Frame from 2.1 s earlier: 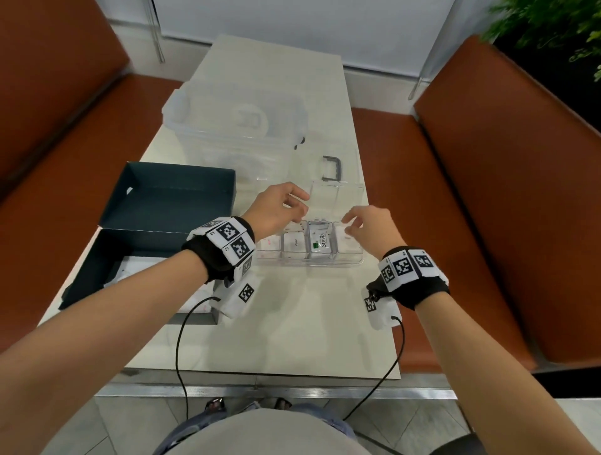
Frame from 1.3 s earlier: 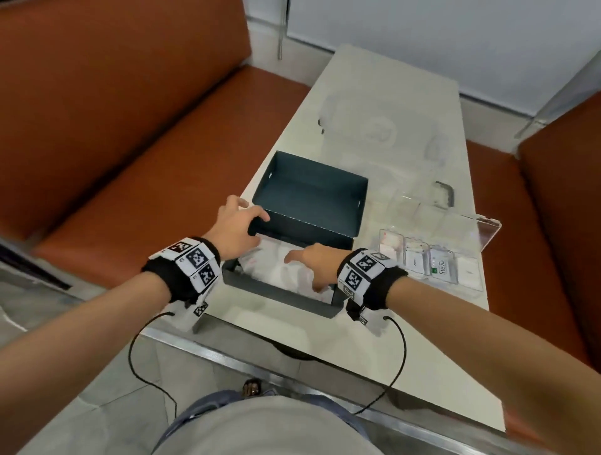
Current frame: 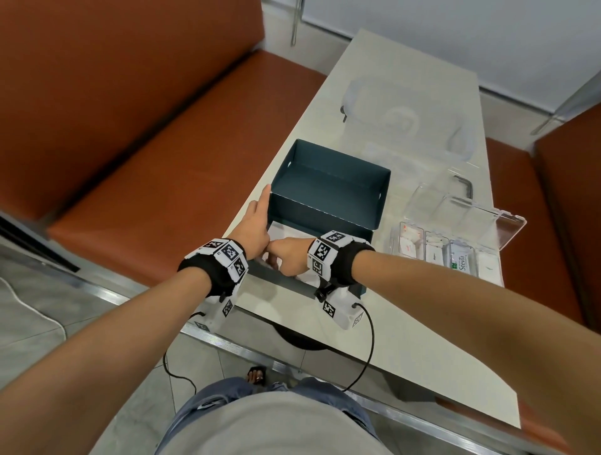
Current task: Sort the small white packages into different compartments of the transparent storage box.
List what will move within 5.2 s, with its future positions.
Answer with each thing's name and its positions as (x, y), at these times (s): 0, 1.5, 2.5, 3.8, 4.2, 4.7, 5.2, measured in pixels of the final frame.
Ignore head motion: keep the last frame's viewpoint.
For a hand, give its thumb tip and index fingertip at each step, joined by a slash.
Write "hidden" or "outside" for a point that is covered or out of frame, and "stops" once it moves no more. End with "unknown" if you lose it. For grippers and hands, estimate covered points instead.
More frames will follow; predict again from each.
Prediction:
bunch of small white packets: hidden (281, 256) (335, 284) (436, 222) (460, 225) (442, 228) (445, 233)
left hand: (262, 232)/(269, 184) (261, 230)/(269, 184) (261, 228)/(269, 182) (440, 221)/(453, 216) (477, 230)/(467, 224) (458, 230)/(456, 228) (450, 225)/(455, 226)
right hand: (284, 266)/(268, 261) (275, 285)/(289, 268) (319, 281)/(310, 283) (466, 207)/(449, 200) (481, 228)/(481, 220) (483, 244)/(471, 241) (468, 263)/(468, 258)

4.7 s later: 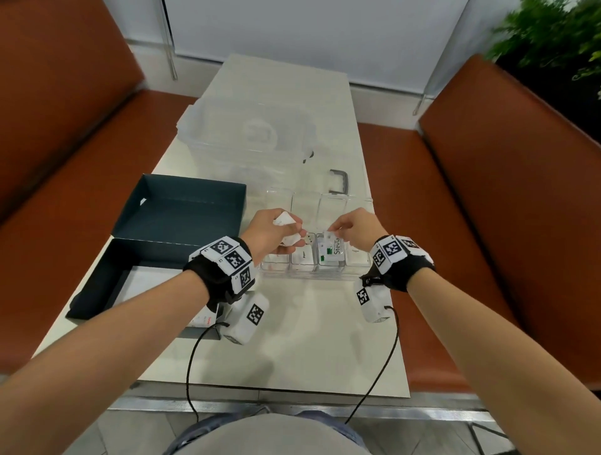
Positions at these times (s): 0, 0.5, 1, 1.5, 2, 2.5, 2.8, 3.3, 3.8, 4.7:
bunch of small white packets: (287, 228) (292, 232) (296, 229) (260, 217) (237, 225) (238, 229) (235, 229) (265, 228) (280, 238) (274, 247)
left hand: (301, 225)/(301, 224) (290, 223)/(302, 222) (302, 239)/(298, 212) (262, 214)/(271, 214) (238, 221)/(249, 220) (239, 225)/(250, 224) (236, 225)/(246, 222) (259, 234)/(258, 214) (279, 232)/(274, 227) (271, 221)/(256, 218)
right hand: (339, 231)/(331, 231) (334, 252)/(332, 248) (325, 217)/(323, 216) (311, 215)/(299, 212) (282, 245)/(278, 244) (265, 250)/(278, 232) (282, 242)/(271, 240) (289, 213)/(283, 214) (288, 230)/(288, 226) (286, 230)/(278, 225)

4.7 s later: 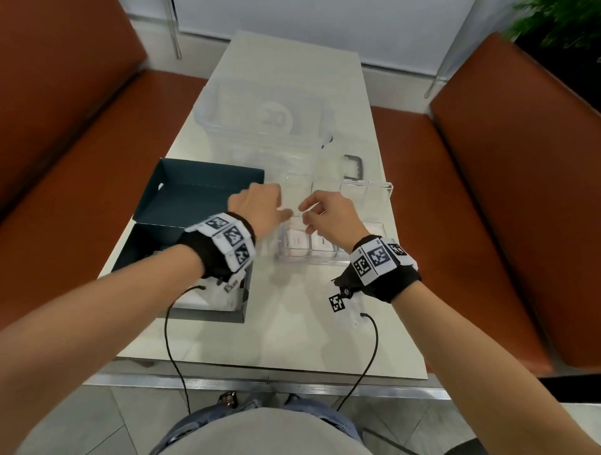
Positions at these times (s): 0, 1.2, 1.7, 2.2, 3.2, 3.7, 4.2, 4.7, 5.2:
black cardboard box: (188, 230) (197, 241) (194, 237) (188, 236) (187, 234) (190, 235) (190, 236) (190, 238) (182, 230)
bunch of small white packets: hidden (219, 260) (213, 260) (180, 270) (161, 283) (162, 285) (165, 284) (182, 241) (219, 215)
left hand: (293, 207)/(278, 204) (139, 266)/(156, 230) (135, 277)/(137, 227) (136, 278)/(136, 228) (134, 278)/(136, 228) (134, 278)/(137, 228) (133, 278)/(136, 228) (142, 268)/(142, 229) (208, 185)/(212, 175)
right hand: (309, 216)/(301, 211) (249, 242)/(251, 217) (231, 281)/(212, 243) (201, 287)/(182, 252) (182, 290)/(150, 262) (180, 290)/(149, 270) (178, 294)/(162, 282) (181, 258)/(172, 243) (211, 222)/(220, 202)

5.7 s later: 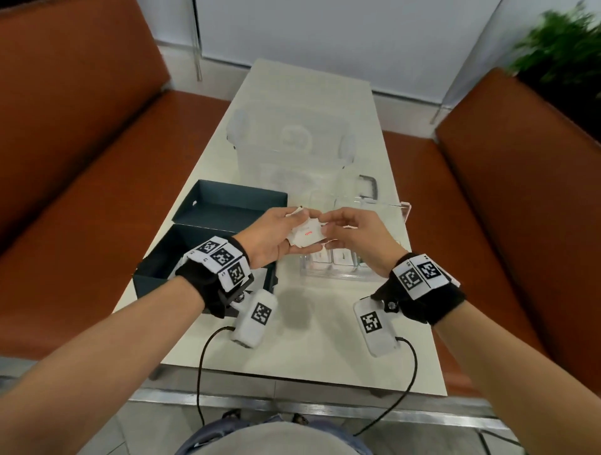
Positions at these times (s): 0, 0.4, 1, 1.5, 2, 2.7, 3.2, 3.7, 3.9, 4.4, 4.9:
bunch of small white packets: (306, 232) (328, 217) (291, 219) (299, 222) (303, 226) (312, 224) (310, 225) (309, 223) (297, 219) (288, 225) (320, 223)
left hand: (307, 213)/(322, 219) (332, 207)/(337, 206) (296, 212)/(300, 210) (297, 227)/(304, 211) (304, 227)/(311, 218) (308, 223)/(314, 220) (314, 224)/(315, 222) (317, 223)/(316, 219) (305, 215)/(307, 215) (287, 220)/(293, 219) (319, 215)/(322, 217)
right hand: (324, 230)/(321, 223) (336, 221)/(339, 220) (329, 239)/(328, 238) (325, 241)/(325, 242) (329, 222)/(329, 218) (329, 227)/(334, 220) (325, 223)/(327, 217) (320, 219)/(320, 216) (329, 214)/(330, 212) (322, 243)/(321, 241) (341, 222)/(341, 225)

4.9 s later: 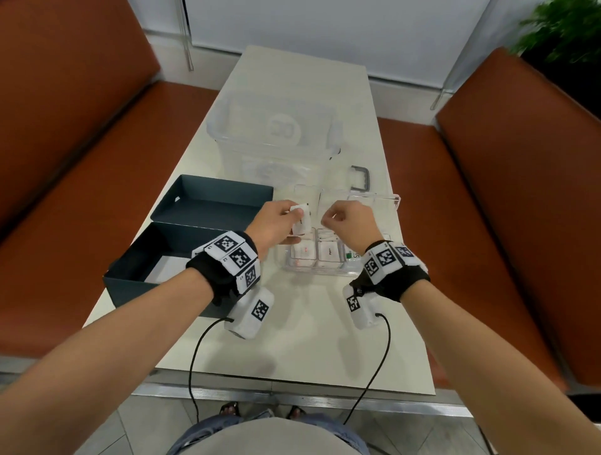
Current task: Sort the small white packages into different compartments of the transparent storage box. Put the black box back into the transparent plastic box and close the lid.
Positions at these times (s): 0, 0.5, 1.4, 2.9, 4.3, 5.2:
black cardboard box: (193, 239) (193, 239) (193, 239) (183, 225) (193, 264) (205, 176)
bunch of small white packets: (300, 220) (337, 244) (327, 251) hidden hidden hidden
left hand: (300, 210)/(305, 212) (329, 227)/(329, 220) (273, 195)/(279, 188) (136, 228)/(141, 187) (162, 233)/(163, 239) (159, 142)/(174, 151)
right hand: (325, 217)/(326, 220) (346, 236)/(346, 234) (308, 211)/(302, 210) (257, 209)/(255, 208) (242, 251)/(245, 250) (254, 172)/(256, 179)

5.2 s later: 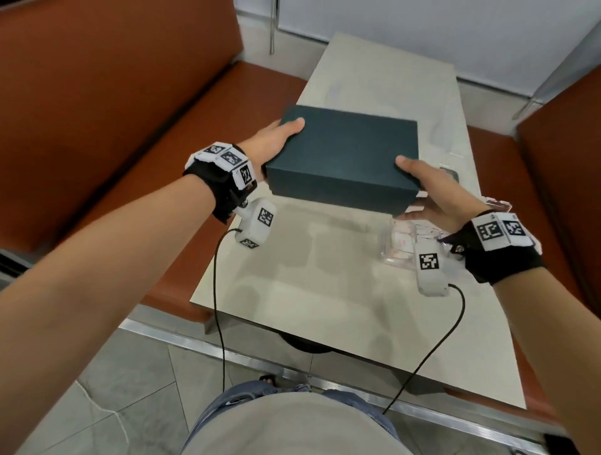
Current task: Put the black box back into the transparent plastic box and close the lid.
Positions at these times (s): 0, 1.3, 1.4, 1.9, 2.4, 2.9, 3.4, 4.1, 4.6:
black cardboard box: (344, 158) (392, 112) (391, 114) (386, 125) (387, 118) (393, 122) stops
large transparent plastic box: (385, 99) (385, 99) (385, 99) (385, 99) (401, 115) (415, 118) (410, 124) stops
transparent lid with gray handle: (448, 172) (448, 172) (448, 172) (448, 172) (448, 172) (461, 179) (534, 126) (461, 50) (394, 99)
left hand: (303, 121)/(306, 130) (342, 113)/(342, 95) (343, 114)/(337, 104) (352, 111)/(337, 112) (431, 130)/(426, 126) (440, 135)/(428, 148) (442, 130)/(437, 128) (377, 57)/(370, 59) (340, 93)/(326, 105)
right hand: (395, 160)/(388, 167) (408, 115)/(424, 119) (408, 118)/(416, 124) (419, 129)/(423, 132) (484, 175)/(472, 164) (477, 213)/(488, 218) (582, 127)/(586, 115) (561, 15)/(557, 24) (446, 114)/(451, 117)

